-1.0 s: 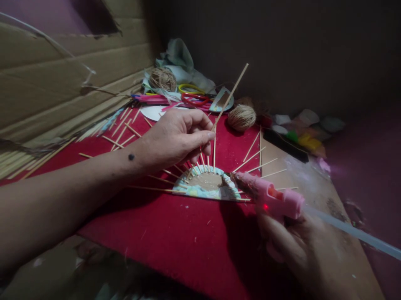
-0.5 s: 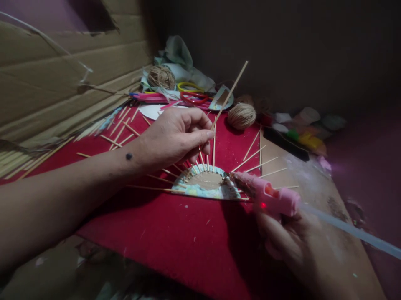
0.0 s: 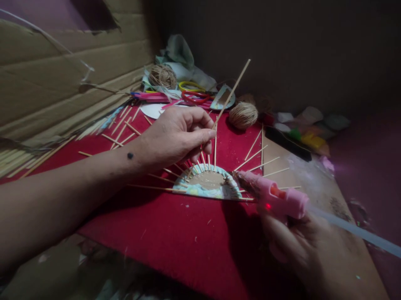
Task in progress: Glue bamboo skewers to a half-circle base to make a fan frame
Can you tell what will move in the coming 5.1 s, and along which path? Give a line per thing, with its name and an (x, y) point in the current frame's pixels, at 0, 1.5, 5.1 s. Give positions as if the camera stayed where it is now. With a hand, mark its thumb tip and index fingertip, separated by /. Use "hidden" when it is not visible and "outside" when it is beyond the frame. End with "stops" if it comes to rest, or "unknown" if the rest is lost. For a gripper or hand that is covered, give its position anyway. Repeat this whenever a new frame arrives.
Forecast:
pink hot glue gun: (277, 199) (321, 230) (325, 228)
bamboo skewer: (224, 107) (247, 146) (241, 154)
left hand: (217, 134)/(215, 139) (248, 149)/(241, 154) (232, 161)/(225, 168)
right hand: (258, 207)/(247, 178) (293, 230)/(287, 197) (300, 224)/(292, 189)

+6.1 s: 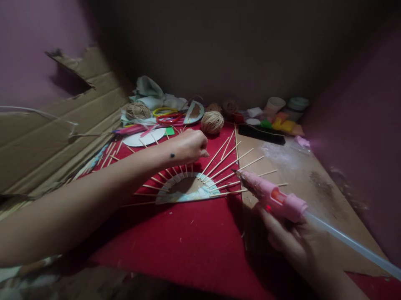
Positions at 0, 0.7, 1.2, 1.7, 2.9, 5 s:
pink hot glue gun: (274, 197) (276, 198) (277, 198) (288, 193) hidden (222, 188)
bamboo skewer: (237, 147) (237, 147) (237, 147) (237, 147) (209, 83) (154, 134)
left hand: (208, 157)/(201, 162) (202, 171)/(201, 174) (214, 155)/(213, 158) unknown
right hand: (259, 205)/(249, 177) (260, 203)/(249, 174) (263, 202)/(252, 173) (271, 198)/(265, 173) unknown

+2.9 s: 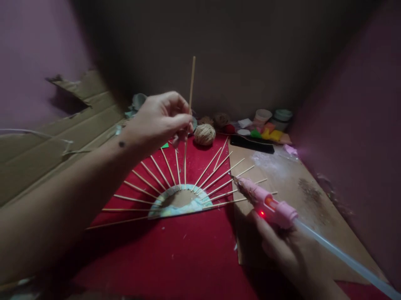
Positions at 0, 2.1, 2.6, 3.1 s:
bamboo skewer: (190, 112) (145, 153) stops
left hand: (193, 120)/(192, 119) (163, 154)/(162, 153) (163, 155)/(164, 154) (163, 155)/(166, 153)

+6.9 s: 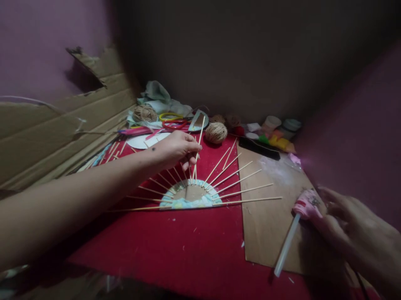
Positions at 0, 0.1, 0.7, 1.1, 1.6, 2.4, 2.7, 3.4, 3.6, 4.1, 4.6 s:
bamboo skewer: (199, 148) (200, 153) (190, 148) (188, 149) (208, 153) (205, 157) stops
ball of light jute twine: (216, 133) (216, 133) (214, 129) (223, 121) (225, 124) stops
left hand: (202, 150)/(200, 153) (203, 152)/(201, 155) (196, 151)/(190, 155) (194, 150)/(189, 153) (211, 157)/(210, 159) (209, 161)/(207, 161) (208, 161)/(207, 162) (187, 157)/(188, 160) (187, 164)/(188, 169) (189, 168)/(192, 172) (193, 175)/(192, 179)
right hand: (315, 208)/(315, 192) (297, 202)/(288, 186) (211, 137)/(212, 123) (224, 125)/(223, 112) (237, 168)/(232, 174) (224, 192)/(214, 197) (220, 194)/(210, 200) (218, 191)/(208, 195) (214, 186)/(205, 187) (211, 182)/(201, 180) (201, 180)/(202, 188)

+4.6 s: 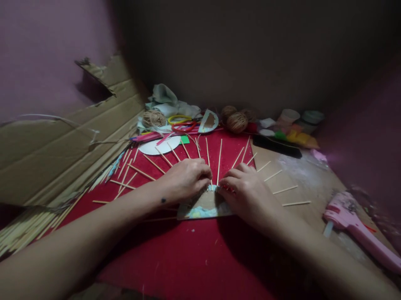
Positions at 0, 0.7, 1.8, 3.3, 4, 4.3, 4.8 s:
left hand: (209, 180)/(208, 184) (207, 180)/(208, 184) (214, 181)/(214, 183) (208, 161)/(202, 167) (204, 156)/(204, 158) (201, 149)/(196, 154) (209, 154)/(210, 159)
right hand: (219, 186)/(220, 193) (215, 187)/(218, 196) (232, 180)/(225, 184) (280, 154)/(286, 167) (265, 169)/(253, 168) (254, 175)/(258, 183) (226, 218)/(218, 222)

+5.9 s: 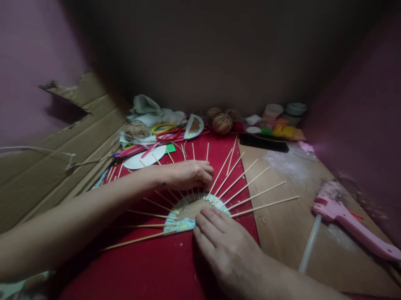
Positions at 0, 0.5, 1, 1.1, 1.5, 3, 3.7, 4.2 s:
left hand: (210, 184)/(205, 197) (207, 184)/(204, 195) (208, 186)/(203, 196) (207, 186)/(203, 197) (205, 185)/(204, 195) (212, 192)/(209, 198) (208, 192)/(210, 199) (207, 193)/(211, 200)
right hand: (199, 243)/(192, 227) (199, 244)/(192, 229) (200, 245)/(192, 229) (200, 245)/(193, 229) (198, 246)/(192, 229) (196, 246)/(192, 231) (197, 246)/(193, 233) (243, 146)/(239, 150)

